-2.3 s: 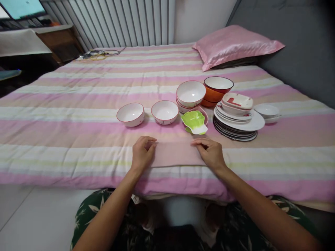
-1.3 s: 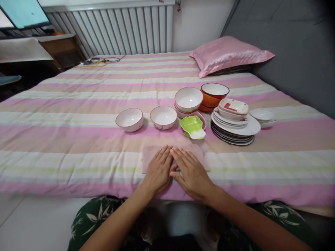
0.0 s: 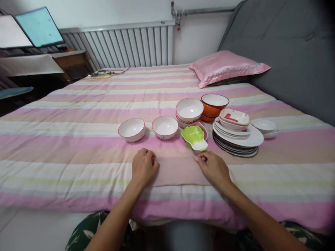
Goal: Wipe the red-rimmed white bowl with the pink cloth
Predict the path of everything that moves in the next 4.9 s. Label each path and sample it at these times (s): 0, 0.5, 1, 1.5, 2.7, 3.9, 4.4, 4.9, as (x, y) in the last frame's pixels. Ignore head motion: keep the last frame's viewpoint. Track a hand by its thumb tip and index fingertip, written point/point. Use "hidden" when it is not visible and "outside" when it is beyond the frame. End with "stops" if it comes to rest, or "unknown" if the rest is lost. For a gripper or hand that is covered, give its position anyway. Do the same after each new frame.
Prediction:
pink cloth: (178, 171) (176, 168) (177, 169) (178, 168) (178, 169) (187, 199) (179, 191) (181, 182)
left hand: (153, 160)/(155, 159) (148, 157)/(151, 153) (178, 172)/(177, 158) (176, 173)/(171, 155) (157, 162)/(154, 165) (192, 191)/(189, 186) (179, 181)/(178, 179) (170, 182)/(179, 178)
right hand: (198, 158)/(198, 158) (199, 154)/(200, 156) (174, 176)/(171, 157) (181, 172)/(183, 154) (198, 158)/(205, 160) (188, 184)/(194, 186) (185, 210)/(180, 180) (193, 189)/(173, 186)

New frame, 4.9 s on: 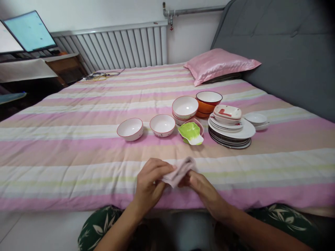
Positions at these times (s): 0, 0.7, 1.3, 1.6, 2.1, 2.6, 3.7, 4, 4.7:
pink cloth: (179, 172) (191, 169) (183, 181) (183, 181) (180, 186) (180, 192) (213, 153) (217, 146) (182, 173)
red-rimmed white bowl: (163, 125) (163, 125) (163, 125) (163, 125) (163, 125) (163, 125) (162, 126) (166, 144) (175, 160)
left hand: (169, 173)/(177, 169) (191, 202)/(200, 182) (172, 170)/(168, 173) (171, 168)/(174, 170) (172, 169)/(168, 168) (176, 172)/(173, 173) (162, 135)/(158, 129) (160, 152)/(158, 147) (174, 166)/(170, 156)
right hand: (189, 177)/(172, 177) (194, 159)/(186, 159) (186, 173)/(178, 162) (185, 175)/(176, 164) (184, 173)/(175, 167) (184, 172)/(176, 169) (217, 150)/(208, 145) (217, 145)/(213, 140) (183, 186)/(172, 167)

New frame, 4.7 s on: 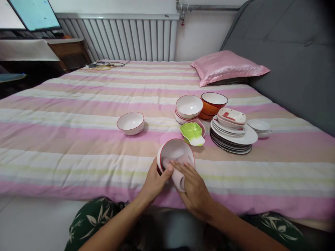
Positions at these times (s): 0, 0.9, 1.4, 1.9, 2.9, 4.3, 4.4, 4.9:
pink cloth: (181, 172) (185, 169) (182, 174) (185, 169) (186, 167) (188, 166) (190, 164) (182, 173)
red-rimmed white bowl: (175, 158) (178, 160) (181, 158) (179, 159) (181, 157) (182, 154) (182, 155) (182, 158)
left hand: (174, 164)/(170, 154) (176, 163)/(171, 152) (180, 170)/(173, 159) (175, 164)/(172, 159) (177, 168)/(175, 162) (174, 166)/(170, 156) (176, 168)/(170, 155) (177, 168)/(173, 157)
right hand: (181, 186)/(171, 165) (186, 177)/(175, 166) (177, 181)/(173, 183) (191, 179)/(175, 170) (188, 176)/(178, 170) (183, 175)/(180, 173) (181, 172)/(179, 171) (183, 181)/(171, 172)

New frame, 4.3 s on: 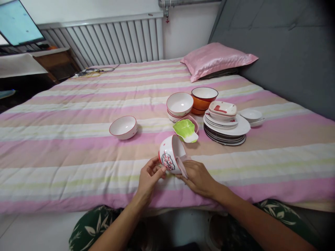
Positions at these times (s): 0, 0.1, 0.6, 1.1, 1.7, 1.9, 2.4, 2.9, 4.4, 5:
pink cloth: (182, 165) (184, 163) (177, 173) (178, 168) (178, 172) (178, 171) (186, 168) (179, 171) (183, 164) (185, 166)
red-rimmed white bowl: (173, 155) (174, 155) (173, 159) (175, 156) (174, 162) (174, 160) (174, 158) (172, 159) (172, 155) (172, 158)
left hand: (167, 167)/(164, 157) (169, 169)/(164, 156) (169, 169)/(167, 158) (173, 175)/(166, 155) (174, 171)/(169, 158) (173, 170)/(168, 157) (170, 175)/(164, 158) (169, 171)/(166, 158) stops
right hand: (178, 175)/(176, 173) (175, 172)/(174, 171) (179, 180)/(166, 173) (175, 175)/(173, 175) (181, 177)/(170, 170) (181, 176)/(171, 166) (176, 176)/(166, 171) (183, 180)/(171, 173) (177, 175)/(179, 176) (181, 179)/(178, 176)

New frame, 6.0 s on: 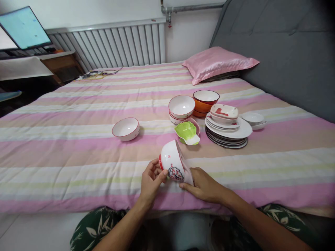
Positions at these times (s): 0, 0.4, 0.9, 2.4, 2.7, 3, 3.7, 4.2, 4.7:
pink cloth: (188, 174) (179, 173) (172, 178) (184, 169) (184, 169) (184, 169) (183, 171) (182, 171) (178, 171)
red-rimmed white bowl: (173, 161) (170, 161) (167, 165) (175, 163) (176, 162) (176, 163) (175, 163) (174, 164) (172, 164)
left hand: (168, 169)/(163, 159) (172, 174)/(163, 161) (160, 169)/(162, 166) (159, 133)/(158, 133) (156, 133)/(158, 134) (153, 135)/(153, 139) (172, 230)/(179, 226) (157, 190)/(157, 194) (174, 173)/(165, 155)
right hand: (181, 184)/(176, 180) (180, 180)/(171, 178) (166, 199)/(159, 175) (176, 181)/(168, 172) (177, 181)/(168, 170) (176, 181)/(169, 170) (174, 182)/(169, 175) (174, 184)/(166, 175) (170, 186)/(164, 177)

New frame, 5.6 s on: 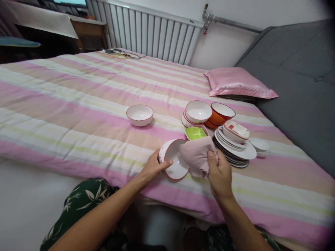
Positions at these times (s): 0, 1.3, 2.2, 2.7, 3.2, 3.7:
pink cloth: (198, 155) (173, 163) (170, 150) (173, 153) (182, 171) (193, 164)
red-rimmed white bowl: (174, 159) (175, 165) (168, 156) (170, 160) (177, 171) (178, 167)
left hand: (173, 161)/(170, 149) (171, 156)/(175, 163) (169, 165)/(163, 144) (167, 173)/(167, 146) (175, 185)/(179, 154) (170, 181)/(175, 152)
right hand: (209, 153)/(204, 150) (178, 165)/(178, 167) (172, 164)/(168, 147) (178, 162)/(165, 154) (185, 172)/(176, 167) (188, 158)/(187, 149)

